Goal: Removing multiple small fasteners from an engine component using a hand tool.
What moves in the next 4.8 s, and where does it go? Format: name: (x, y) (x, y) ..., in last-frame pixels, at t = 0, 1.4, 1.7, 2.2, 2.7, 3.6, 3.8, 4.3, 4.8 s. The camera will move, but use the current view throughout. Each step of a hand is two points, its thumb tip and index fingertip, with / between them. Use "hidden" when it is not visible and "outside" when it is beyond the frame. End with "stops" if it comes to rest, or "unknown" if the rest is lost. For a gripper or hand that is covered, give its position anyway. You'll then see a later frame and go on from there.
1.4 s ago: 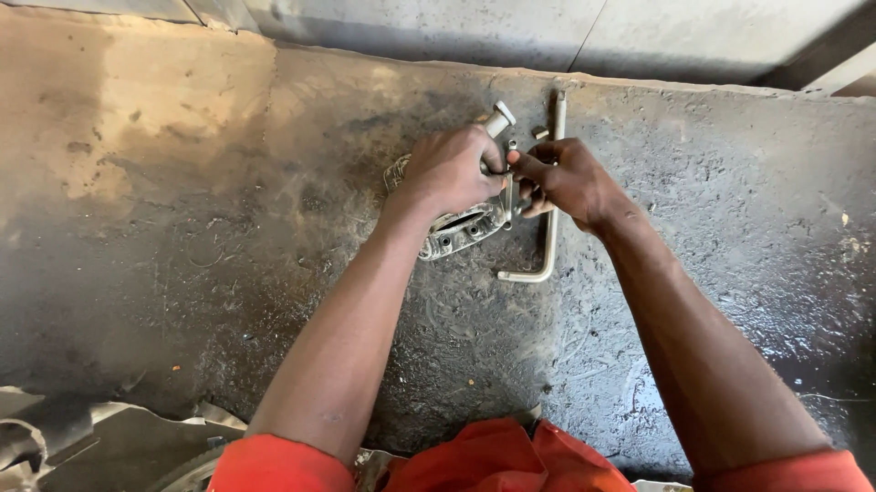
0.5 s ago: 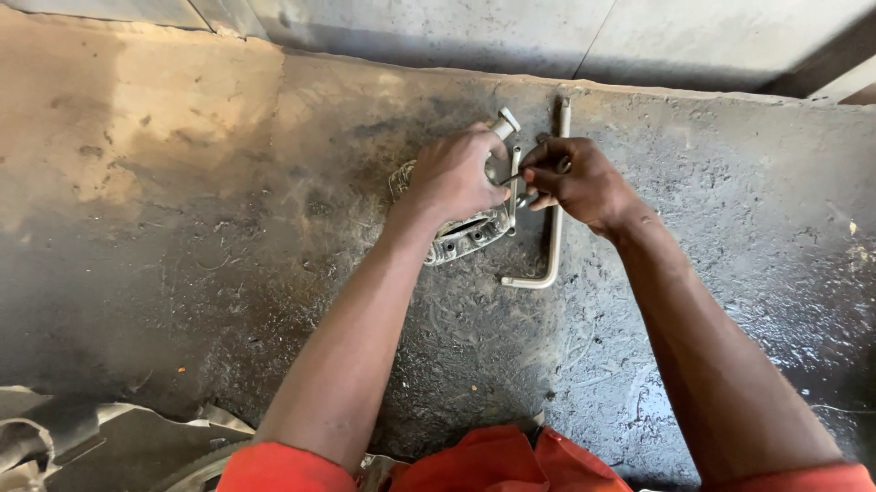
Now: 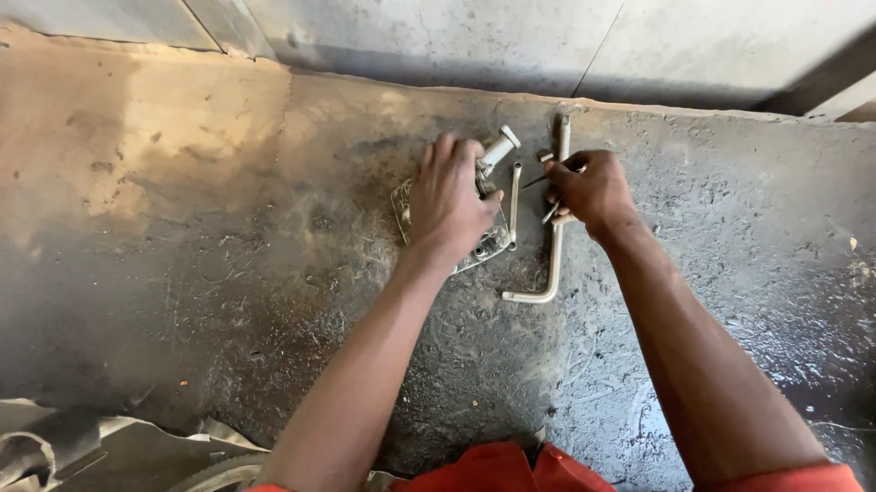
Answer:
metal engine cylinder head: (452, 212) (433, 223) (432, 227) (439, 225) stops
small open-end wrench: (553, 175) (516, 214) (520, 244) (517, 232) (499, 234) (503, 227) (503, 225) (516, 203) (507, 222)
small metal bolt: (550, 213) (525, 169) stops
left hand: (496, 191)/(481, 158) (483, 227)/(478, 210) (480, 219)/(479, 211) (485, 209)/(483, 204) (476, 200)/(491, 199) (473, 196)/(483, 196) (474, 196)/(484, 195) (472, 200)/(482, 198) (482, 201)/(485, 195)
right hand: (549, 163)/(555, 175) (510, 227)/(508, 210) (508, 246)/(503, 240) (500, 214)/(497, 212) (493, 200)/(487, 215) (493, 208)/(494, 213) (494, 208)/(493, 211) (498, 213)/(487, 207) (495, 206)/(486, 216)

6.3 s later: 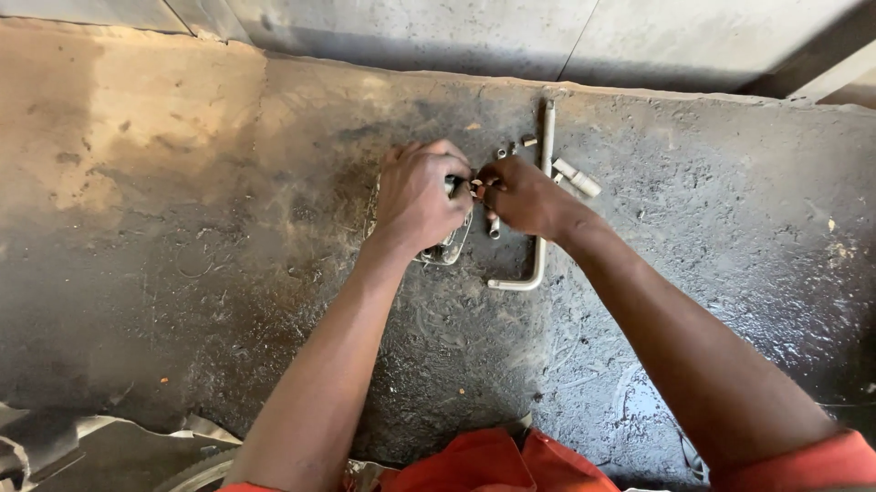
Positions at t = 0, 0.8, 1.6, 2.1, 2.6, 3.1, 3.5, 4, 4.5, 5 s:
small open-end wrench: (493, 183) (494, 210) (494, 212) (493, 187) (496, 210) (481, 187) (497, 214) (497, 215) (485, 190) (499, 212)
right hand: (472, 195)/(471, 206) (482, 189)/(477, 197) (480, 194)/(479, 200) (481, 195)/(492, 199) (478, 193)/(477, 198) (484, 200)/(486, 207) (484, 189)/(479, 196) (481, 195)/(481, 203) (477, 206)/(485, 207) (480, 189)/(476, 205)

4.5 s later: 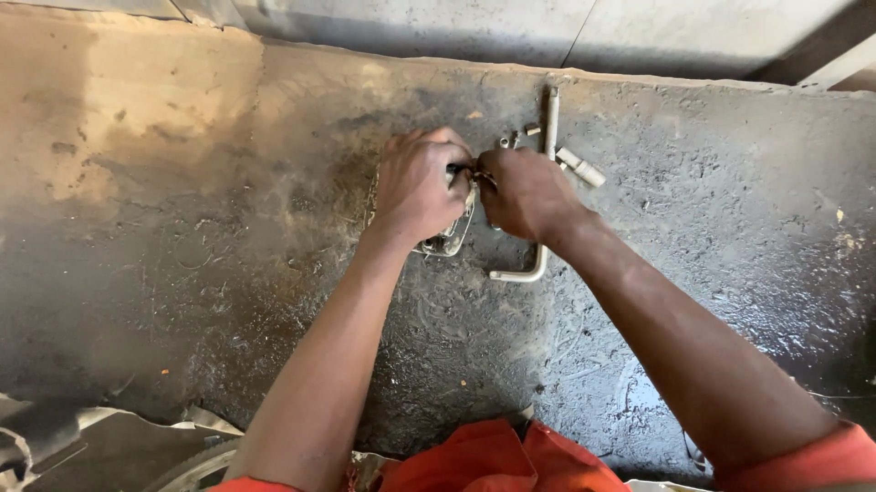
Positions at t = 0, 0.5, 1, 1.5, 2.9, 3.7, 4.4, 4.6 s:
small open-end wrench: (489, 179) (504, 201) (493, 184) (503, 200) (503, 182) (502, 189) (502, 194) (492, 169)
left hand: (464, 176)/(471, 172) (461, 171)/(471, 170) (445, 161)/(461, 139) (449, 175)/(472, 156) stops
right hand: (481, 196)/(489, 197) (484, 178)/(480, 194) (483, 192)/(494, 189) (483, 178)/(479, 188) (485, 190)/(486, 186) (510, 201)/(509, 208) (485, 179)/(481, 187) (473, 181)/(482, 199)

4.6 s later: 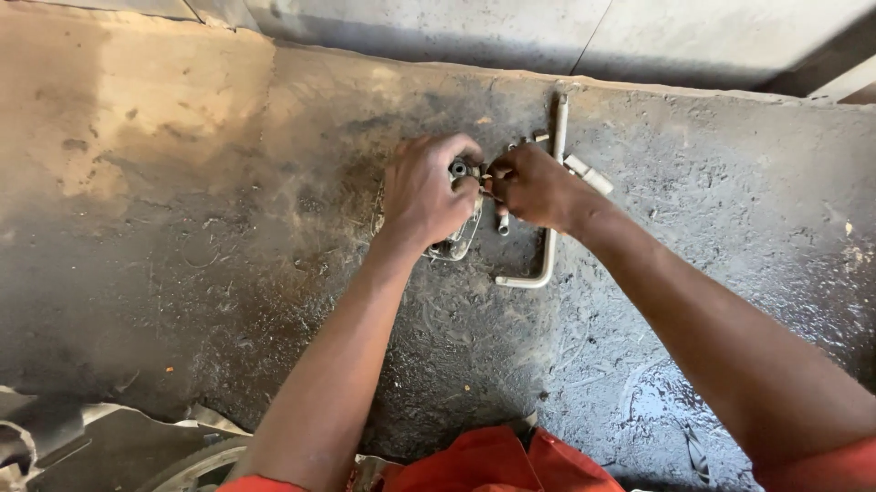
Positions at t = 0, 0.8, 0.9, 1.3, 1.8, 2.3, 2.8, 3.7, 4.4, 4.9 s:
small open-end wrench: (501, 175) (512, 203) (511, 204) (502, 185) (507, 201) (515, 202) (484, 180) (506, 183) (512, 198) (502, 178)
left hand: (461, 182)/(479, 161) (461, 183)/(479, 161) (462, 183)/(480, 160) (460, 183)/(482, 158) (463, 182)/(482, 160) (464, 183)/(481, 162) (464, 183)/(484, 170) (482, 183)/(496, 169) (468, 181)/(487, 165) (469, 181)/(489, 164)
right hand: (482, 187)/(491, 205) (494, 187)/(491, 197) (491, 189)/(495, 202) (484, 192)/(484, 193) (494, 188)/(489, 204) (491, 188)/(496, 199) (492, 200)/(498, 208) (499, 190)/(498, 207) (502, 187)/(505, 203) (496, 194)/(488, 197)

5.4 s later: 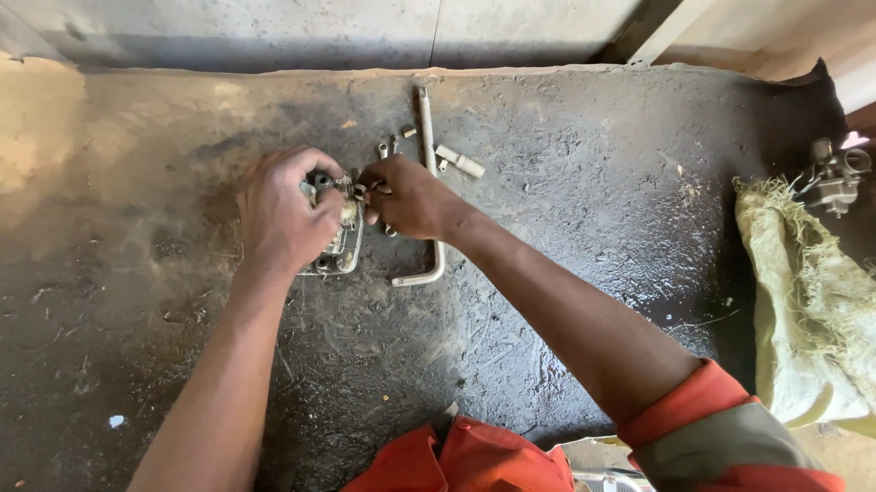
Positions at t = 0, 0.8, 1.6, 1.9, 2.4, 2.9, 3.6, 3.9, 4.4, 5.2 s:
small open-end wrench: (375, 187) (380, 211) (386, 205) (387, 205) (357, 193) (367, 180) (360, 197) (362, 182) stops

